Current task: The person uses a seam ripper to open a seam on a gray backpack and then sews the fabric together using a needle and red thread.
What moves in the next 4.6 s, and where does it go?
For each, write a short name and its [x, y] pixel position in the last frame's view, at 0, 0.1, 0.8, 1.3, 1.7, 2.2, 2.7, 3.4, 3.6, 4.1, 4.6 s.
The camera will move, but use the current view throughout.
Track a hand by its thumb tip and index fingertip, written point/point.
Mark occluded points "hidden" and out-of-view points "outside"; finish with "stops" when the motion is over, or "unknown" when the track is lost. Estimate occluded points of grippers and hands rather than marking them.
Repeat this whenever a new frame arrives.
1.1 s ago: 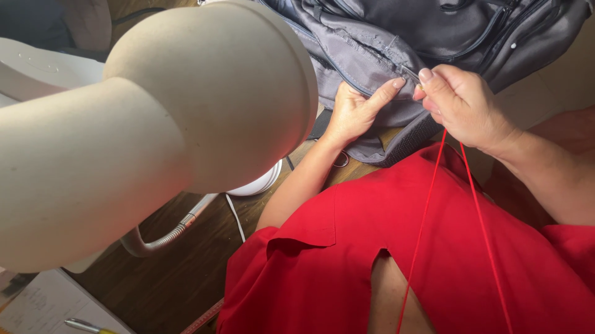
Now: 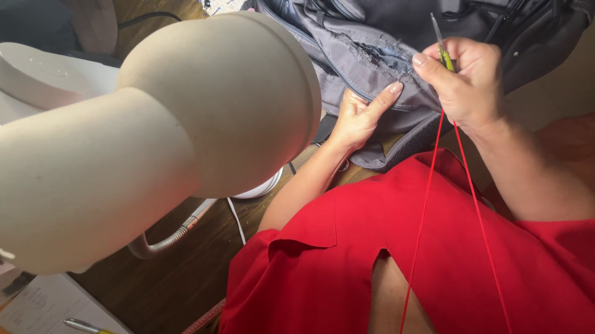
gray backpack: [423, 39] [423, 40] [431, 45] [425, 45] [423, 45] [425, 45] [429, 40] [424, 34] [424, 33] [424, 27] [421, 26]
yellow-green thread snips on red cord: [446, 60] [445, 62] [437, 98] [432, 88] [422, 85] [421, 86] [433, 77] [451, 64] [440, 79] [446, 151] [446, 151]
left hand: [398, 88]/[405, 81] [400, 90]/[405, 80] [400, 89]/[400, 96] [401, 90]/[403, 94] [399, 89]/[401, 93] [400, 89]/[403, 91] [401, 92]/[406, 84] [395, 86]/[397, 85] [377, 74]/[396, 66] [337, 55]/[355, 31] [334, 53]/[357, 31]
right hand: [416, 56]/[424, 69] [412, 58]/[421, 70] [442, 101]/[448, 109] [437, 87]/[440, 102] [425, 85]/[430, 95] [425, 83]/[429, 100] [411, 77]/[421, 77] [429, 56]/[435, 61] [422, 83]/[438, 79] [429, 103]/[427, 66] [368, 97]/[375, 71]

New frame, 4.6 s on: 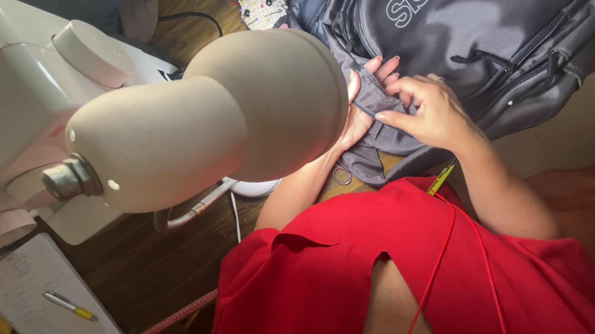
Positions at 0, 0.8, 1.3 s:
gray backpack: [437, 63] [444, 67] [468, 37]
left hand: [356, 75]/[380, 58] [376, 71]/[386, 66] [381, 79]/[383, 80]
right hand: [380, 118]/[390, 96] [407, 117]/[413, 121] [429, 85]/[430, 75]

